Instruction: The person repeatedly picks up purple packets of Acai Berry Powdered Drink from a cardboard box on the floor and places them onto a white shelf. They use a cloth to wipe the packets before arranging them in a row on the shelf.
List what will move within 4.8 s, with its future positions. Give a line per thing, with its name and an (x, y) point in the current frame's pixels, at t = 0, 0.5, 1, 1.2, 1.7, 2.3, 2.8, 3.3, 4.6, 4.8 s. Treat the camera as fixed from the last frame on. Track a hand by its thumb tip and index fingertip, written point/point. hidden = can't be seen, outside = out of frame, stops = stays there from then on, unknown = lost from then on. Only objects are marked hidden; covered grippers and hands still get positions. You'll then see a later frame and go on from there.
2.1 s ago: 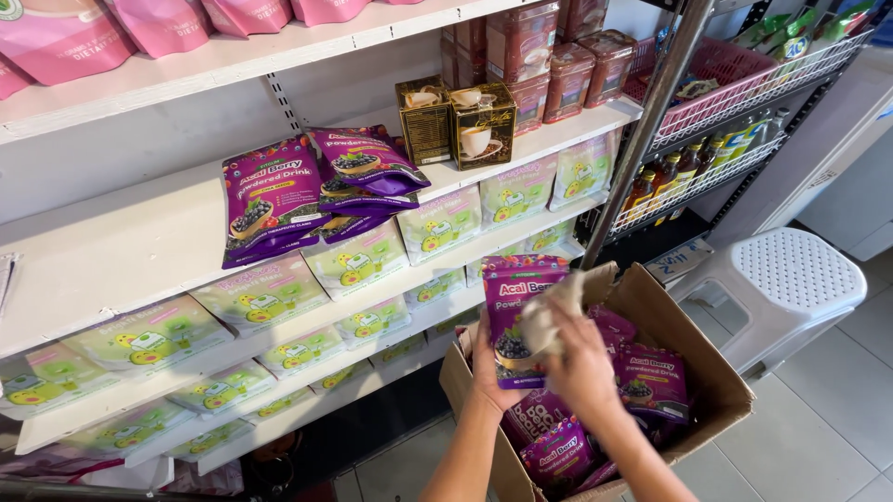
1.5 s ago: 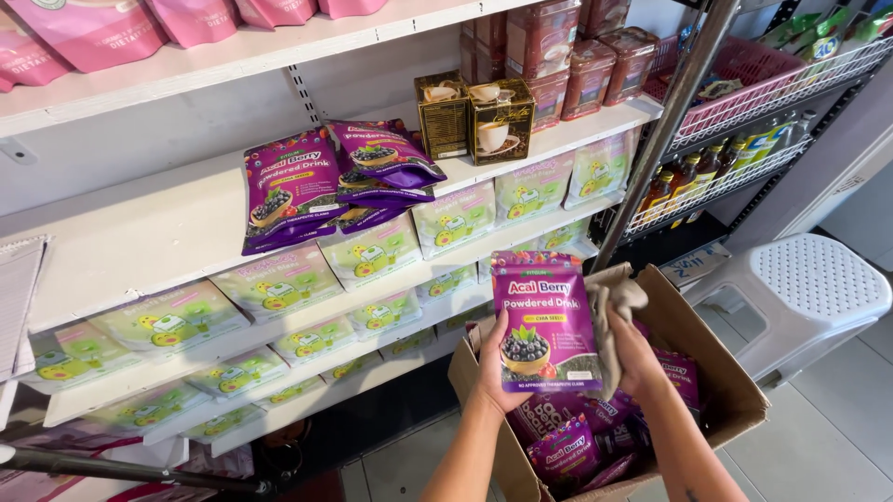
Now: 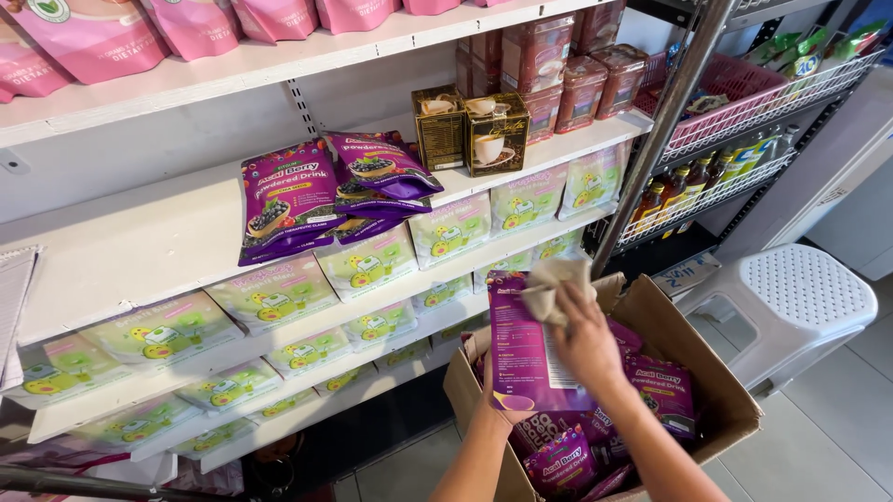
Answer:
beige cloth: (557, 289) (529, 323) (585, 289) (552, 294) (556, 310) (529, 334) (577, 348) (604, 352) (576, 291) (526, 326)
purple Acai Berry drink packet: (534, 342) (547, 341) (523, 340) (528, 336) (525, 342) (528, 334) (528, 340) (553, 327) (533, 331) (533, 329)
left hand: (510, 328)/(538, 326) (513, 328)/(549, 320) (487, 329)/(530, 329) (510, 323)/(544, 323) (508, 327)/(542, 322) (495, 330)/(527, 318) (515, 311)/(546, 324) (523, 310)/(511, 306) (494, 322)/(527, 328) (498, 326)/(517, 329)
right hand: (555, 328)/(555, 284) (506, 382)/(500, 324) (585, 303)/(592, 280) (553, 327)/(565, 295) (557, 354)/(555, 310) (528, 390)/(514, 338) (600, 320)/(571, 326) (583, 338)/(573, 335) (580, 307)/(588, 284) (524, 351)/(527, 315)

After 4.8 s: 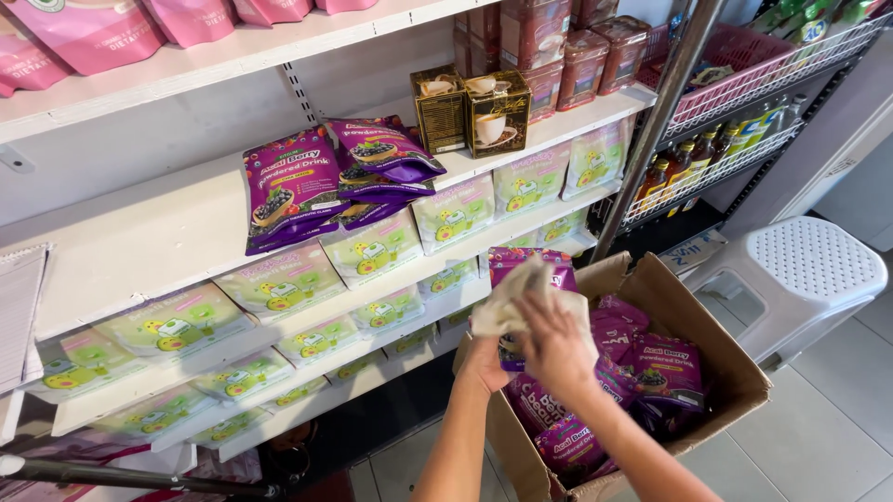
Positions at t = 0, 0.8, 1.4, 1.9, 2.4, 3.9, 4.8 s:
beige cloth: (523, 304) (497, 299) (337, 215) (387, 180) (578, 234) (641, 346) (620, 335)
purple Acai Berry drink packet: (534, 310) (471, 256) (336, 190) (341, 165) (288, 171) stops
purple Acai Berry drink packet: hidden hidden hidden hidden hidden (589, 371) (564, 315)
left hand: (497, 306)/(517, 309) (407, 273)/(445, 263) (315, 250)/(250, 217) (339, 206)/(290, 187) (512, 271)/(498, 219) (569, 347)/(578, 349) (527, 262)/(524, 267)
right hand: (522, 328)/(524, 293) (527, 334)/(495, 296) (375, 242)/(332, 213) (408, 206)/(382, 157) (574, 251)/(582, 217) (638, 349)/(641, 338) (602, 326)/(596, 320)

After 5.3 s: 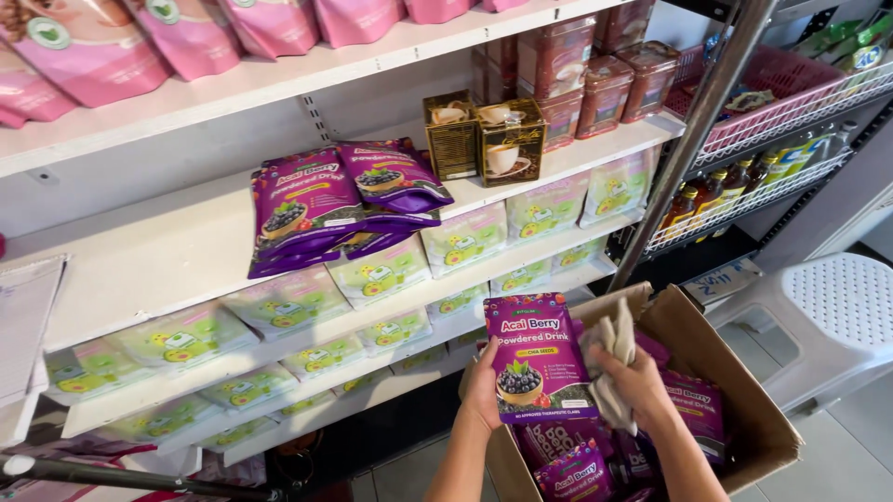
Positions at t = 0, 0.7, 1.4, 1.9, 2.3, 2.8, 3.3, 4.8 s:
beige cloth: (613, 360) (521, 316) (515, 324) (556, 299) (534, 321) (611, 372) (523, 333) (548, 298)
purple Acai Berry drink packet: (539, 358) (516, 349) (527, 347) (526, 343) (526, 343) (552, 337) (518, 341) (506, 355)
left hand: (496, 334)/(531, 340) (482, 342)/(515, 337) (488, 343)/(525, 336) (475, 328)/(524, 324) (503, 334)/(534, 331) (515, 321)/(517, 318) (500, 327)/(529, 317) (466, 343)/(501, 336)
right hand: (593, 354)/(595, 349) (500, 362)/(495, 314) (495, 361)/(490, 311) (564, 323)/(574, 291) (523, 366)/(529, 315) (592, 351)/(578, 355) (536, 361)/(541, 321) (552, 315)/(563, 287)

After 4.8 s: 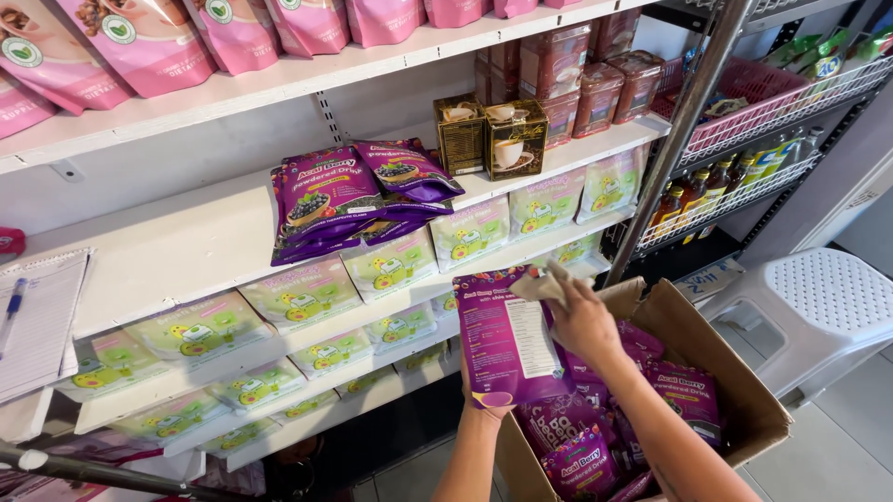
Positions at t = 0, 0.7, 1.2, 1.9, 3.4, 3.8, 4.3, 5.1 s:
beige cloth: (544, 286) (555, 305) (529, 333) (588, 280) (616, 345) (633, 297) (549, 297) (559, 308)
purple Acai Berry drink packet: (508, 336) (525, 332) (537, 321) (514, 322) (561, 323) (542, 327) (547, 329) (557, 324)
left hand: (471, 327)/(504, 319) (487, 322)/(521, 301) (500, 317)/(526, 297) (479, 312)/(509, 304) (530, 305)/(539, 317) (511, 314)/(537, 320) (513, 317)/(542, 319) (527, 322)/(554, 320)
right hand: (549, 300)/(558, 275) (549, 345)/(559, 305) (506, 373)/(506, 316) (590, 292)/(602, 273) (599, 330)/(583, 327) (615, 291)/(615, 293) (526, 319)/(526, 283) (532, 336)/(540, 301)

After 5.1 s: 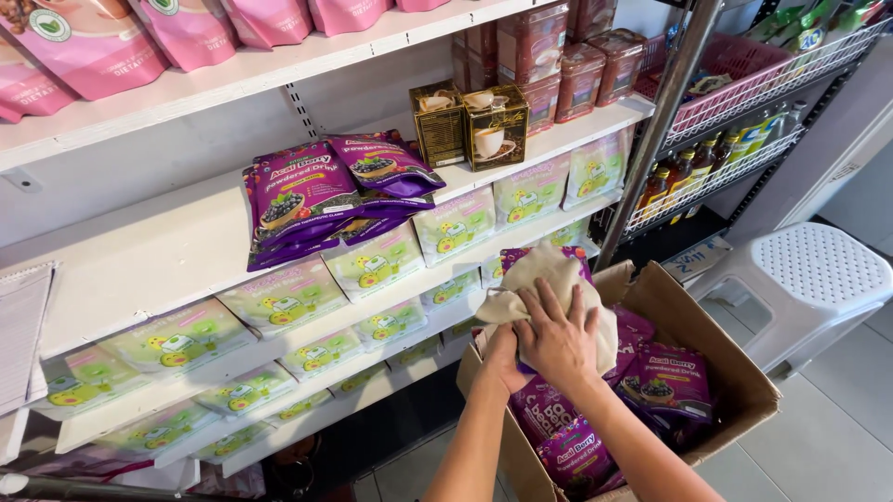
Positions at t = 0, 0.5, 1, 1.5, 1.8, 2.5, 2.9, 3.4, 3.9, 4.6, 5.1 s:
beige cloth: (544, 296) (604, 308) (534, 298) (432, 235) (372, 196) (357, 187) (467, 212) (606, 274) (706, 317) (714, 358) (704, 371)
purple Acai Berry drink packet: (544, 310) (530, 300) (449, 248) (372, 227) (326, 193) (318, 174) (316, 163) stops
purple Acai Berry drink packet: (670, 382) (670, 382) (670, 382) (670, 382) (670, 382) (670, 382) (670, 382) (670, 382) (670, 382) (670, 382) (653, 360)
left hand: (514, 310)/(541, 307) (481, 290)/(524, 293) (398, 255)/(441, 243) (300, 228)/(347, 219) (298, 248)/(265, 210) (318, 212)/(281, 198) (448, 252)/(404, 203) (554, 293)/(529, 249) (616, 327)/(596, 289) (658, 373)/(625, 360) (659, 391)/(621, 362)
right hand: (518, 325)/(524, 289) (601, 288)/(592, 283) (541, 327)/(529, 299) (439, 256)/(420, 245) (382, 219)/(361, 201) (393, 211)/(354, 171) (487, 243)/(468, 197) (620, 303)/(621, 259) (716, 343)/(724, 308) (723, 379)/(727, 348) (716, 392)/(718, 359)

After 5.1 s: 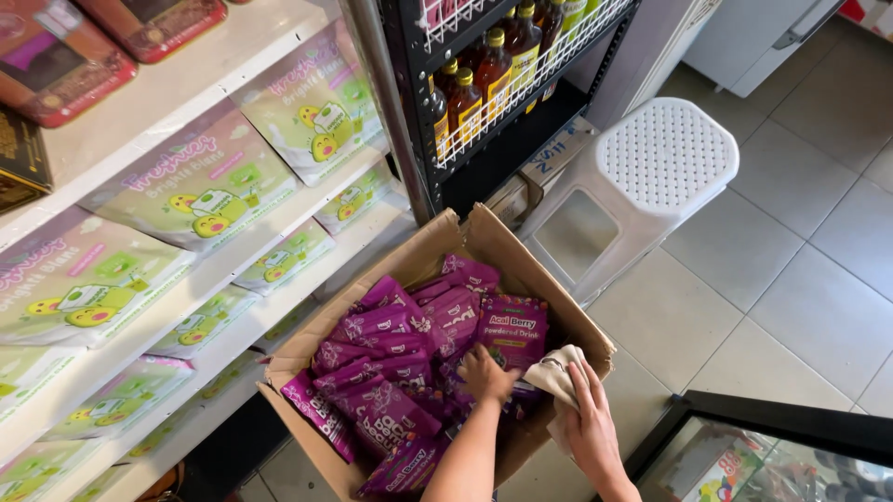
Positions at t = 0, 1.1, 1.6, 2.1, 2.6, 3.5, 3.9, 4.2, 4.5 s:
beige cloth: (555, 378) (303, 419) (318, 356) outside (77, 477) outside (100, 494) (221, 428) outside
purple Acai Berry drink packet: (509, 339) (331, 376) outside (212, 470) outside outside (149, 477) outside (220, 432)
left hand: (520, 374)/(477, 342) (289, 381)/(347, 361) outside/(211, 463) (174, 455)/(247, 421) (89, 481)/(180, 463) (59, 474)/(151, 448) (135, 430)/(187, 412) outside/(129, 473) (178, 434)/(241, 404)
right hand: (571, 404)/(571, 361) (265, 477)/(252, 401) (310, 387)/(337, 325) outside/(77, 500) outside/(87, 441) outside/(45, 480) outside/(87, 496) (223, 471)/(258, 395) outside

